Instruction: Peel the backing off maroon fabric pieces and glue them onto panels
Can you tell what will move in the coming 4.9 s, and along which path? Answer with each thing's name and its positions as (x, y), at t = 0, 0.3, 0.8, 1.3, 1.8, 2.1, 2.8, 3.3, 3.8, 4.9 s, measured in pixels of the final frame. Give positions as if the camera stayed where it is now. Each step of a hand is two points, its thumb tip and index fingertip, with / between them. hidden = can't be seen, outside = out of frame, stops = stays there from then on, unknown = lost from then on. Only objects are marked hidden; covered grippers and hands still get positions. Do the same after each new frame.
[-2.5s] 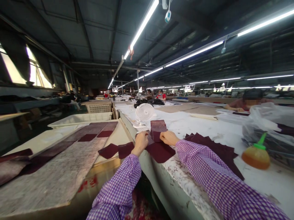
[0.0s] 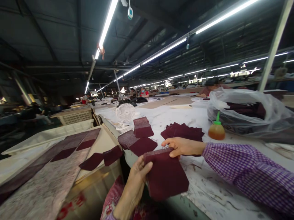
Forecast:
maroon fabric piece: (166, 174) (172, 174) (175, 170) (174, 171) (170, 172) (164, 172) (157, 177) (162, 174) (179, 135) (179, 135)
left hand: (153, 162)/(152, 153) (164, 152)/(163, 148) (165, 153)/(170, 155) (165, 153)/(170, 156) (165, 154)/(169, 158) (155, 157)/(158, 160) (148, 158)/(151, 161) (144, 157)/(146, 155) (144, 153)/(146, 154) (146, 133)/(145, 135)
right hand: (170, 157)/(160, 146) (174, 156)/(164, 150) (176, 147)/(173, 149) (175, 150)/(175, 152) (178, 151)/(170, 153) (176, 155)/(170, 158) (167, 156)/(152, 159) (164, 155)/(163, 155) (153, 133)/(152, 133) (144, 131)/(144, 129)

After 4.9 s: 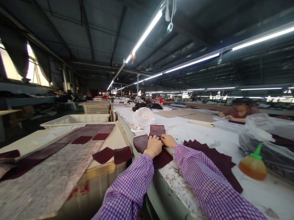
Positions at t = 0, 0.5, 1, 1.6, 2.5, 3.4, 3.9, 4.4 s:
maroon fabric piece: (158, 132) (179, 129) (184, 140) (188, 176) (181, 196) (195, 205) (196, 202) (196, 201)
left hand: (163, 144)/(160, 145) (162, 143)/(158, 142) (164, 134)/(165, 142) unknown
right hand: (159, 140)/(160, 138) (179, 124)/(180, 124) (183, 128)/(184, 131) (183, 148)/(183, 150) (192, 190)/(182, 175) (206, 188)/(193, 170) (201, 171)/(197, 173) (200, 174)/(199, 176)

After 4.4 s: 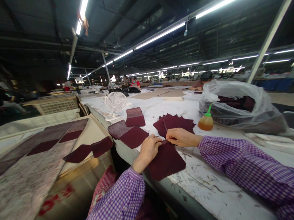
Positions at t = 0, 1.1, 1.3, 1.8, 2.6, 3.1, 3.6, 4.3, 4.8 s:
maroon fabric piece: (167, 161) (163, 161) (163, 161) (162, 163) (176, 135) (176, 125) stops
maroon fabric piece: hidden hidden hidden hidden hidden hidden hidden (149, 149) (142, 161)
maroon fabric piece: (129, 134) (129, 134) (129, 134) (129, 134) (129, 134) (126, 134) (140, 122) (143, 129) (142, 130)
left hand: (159, 142)/(163, 143) (148, 147)/(151, 149) (147, 147)/(149, 150) (136, 147)/(141, 149) (129, 145)/(132, 145) (122, 142)/(126, 140) (134, 141)/(133, 140) (147, 142)/(145, 139) (134, 161)/(137, 151)
right hand: (170, 140)/(169, 142) (169, 143)/(162, 147) (168, 146)/(158, 146) (160, 146)/(147, 147) (167, 123)/(164, 120) (132, 138)/(137, 140) (144, 117)/(145, 120) (153, 145)/(154, 149) (148, 131)/(147, 131)

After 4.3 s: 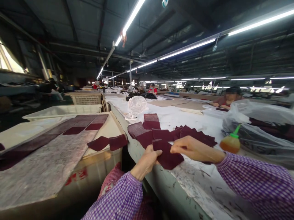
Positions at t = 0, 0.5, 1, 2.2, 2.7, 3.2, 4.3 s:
maroon fabric piece: (167, 155) (162, 163) (175, 174) (182, 174) (183, 175) (182, 176) (180, 176)
left hand: (166, 148)/(163, 145) (156, 162)/(157, 154) (170, 174)/(169, 167) (174, 154)/(179, 154) (174, 154)/(179, 156) (174, 155)/(178, 158) (163, 156)/(162, 159)
right hand: (173, 152)/(173, 156) (166, 138)/(164, 138) (179, 152)/(171, 148) (186, 158)/(181, 149) (185, 151)/(182, 152) (187, 156)/(183, 155) (182, 158)/(166, 155)

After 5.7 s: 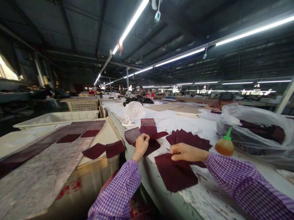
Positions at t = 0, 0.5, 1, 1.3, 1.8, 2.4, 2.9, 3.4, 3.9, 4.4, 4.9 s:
maroon fabric piece: (176, 172) (192, 150) (194, 143) stops
maroon fabric piece: (158, 136) (161, 148) (173, 172) (177, 173) (185, 183) (186, 185) (186, 185) (184, 185) (184, 185) (184, 188) (180, 167)
left hand: (148, 138)/(150, 139) (155, 149)/(155, 152) (151, 146)/(152, 145) (169, 147)/(169, 148) (172, 160)/(174, 154) (173, 161)/(177, 164) (172, 161)/(176, 166) (169, 162)/(173, 163) (164, 165)/(164, 171) (150, 160)/(153, 160) (155, 151)/(153, 150)
right hand: (173, 157)/(175, 156) (186, 132)/(184, 135) (176, 157)/(168, 140) (183, 163)/(176, 150) (190, 168)/(181, 154) (185, 157)/(182, 158) (184, 162)/(183, 162) (184, 163)/(176, 164) (186, 165)/(169, 164) (176, 167)/(160, 165) (175, 152)/(176, 152)

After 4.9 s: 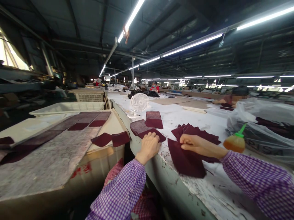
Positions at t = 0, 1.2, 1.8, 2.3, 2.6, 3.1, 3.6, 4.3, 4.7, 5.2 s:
maroon fabric piece: (186, 160) (198, 137) stops
maroon fabric piece: (146, 131) (121, 127) (172, 155) (182, 156) (180, 166) (185, 172) (186, 171) (187, 172) (185, 171) (184, 172)
left hand: (161, 143)/(158, 142) (121, 123)/(120, 125) (177, 175)/(180, 173) (185, 170)/(183, 166) (176, 146)/(176, 147) (177, 149)/(180, 152) (178, 150)/(180, 153) (178, 152)/(180, 155) (173, 152)/(175, 154) (167, 153)/(167, 157)
right hand: (181, 145)/(183, 146) (155, 136)/(153, 134) (175, 154)/(171, 142) (180, 154)/(174, 139) (182, 154)/(175, 139) (188, 152)/(181, 144) (188, 148)/(184, 149) (189, 150)/(187, 152) (187, 153)/(179, 154) (187, 156)/(172, 152)

